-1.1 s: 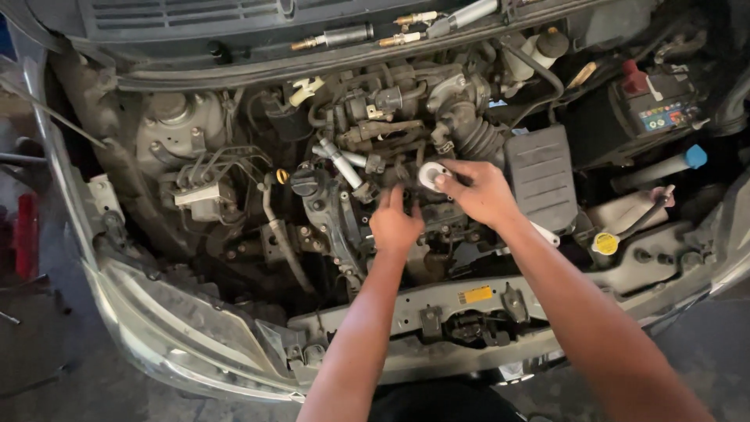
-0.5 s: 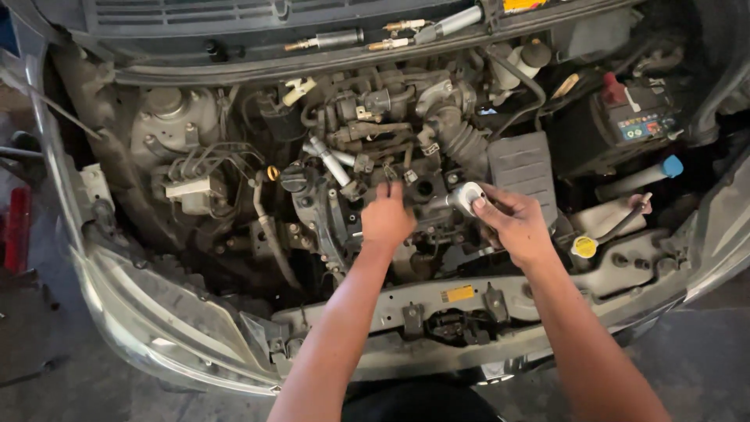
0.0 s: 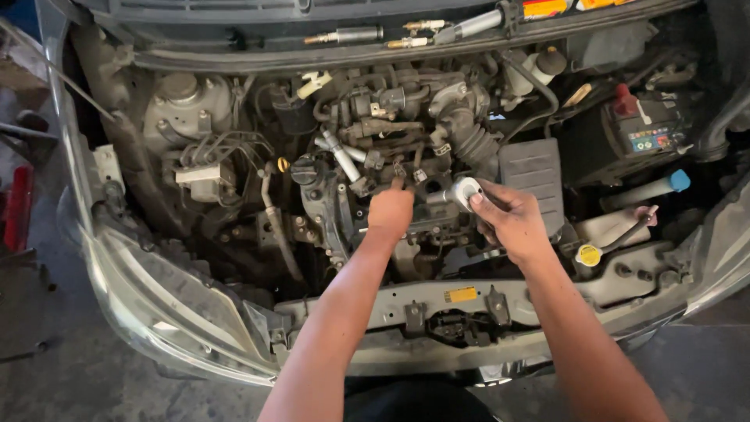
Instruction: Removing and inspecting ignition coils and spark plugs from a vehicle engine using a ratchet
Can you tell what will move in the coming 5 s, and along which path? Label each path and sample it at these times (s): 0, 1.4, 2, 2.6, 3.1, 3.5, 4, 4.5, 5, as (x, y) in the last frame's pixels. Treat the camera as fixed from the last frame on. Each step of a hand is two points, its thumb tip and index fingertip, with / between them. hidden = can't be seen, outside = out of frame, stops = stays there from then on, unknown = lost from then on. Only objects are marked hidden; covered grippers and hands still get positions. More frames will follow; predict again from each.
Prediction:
silver ratchet with socket extension: (466, 192) (457, 181) (457, 183) (457, 180) (446, 182) (452, 183) (450, 182) stops
right hand: (473, 196)/(476, 182) (461, 182)/(464, 169) (461, 181)/(463, 169) (462, 182)/(464, 169) (450, 183)/(453, 171) (458, 183)/(460, 171) (455, 182)/(457, 171) stops

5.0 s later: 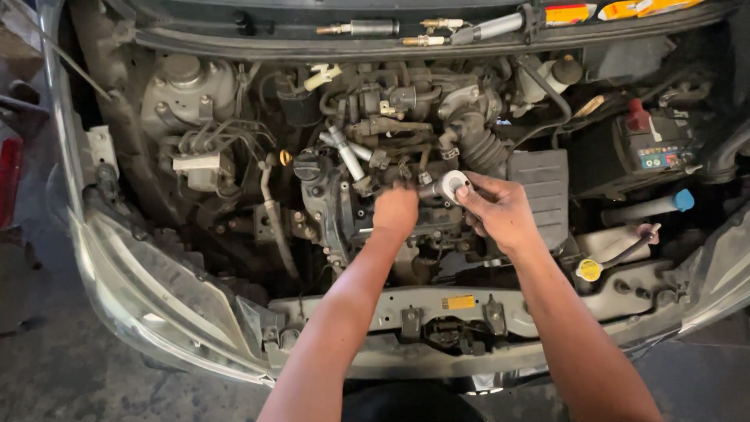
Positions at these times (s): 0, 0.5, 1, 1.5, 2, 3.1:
left hand: (407, 199)/(404, 193) (416, 205)/(403, 195) (417, 210)/(409, 188) (414, 210)/(411, 197) (411, 216)/(411, 192) (406, 200)/(404, 199)

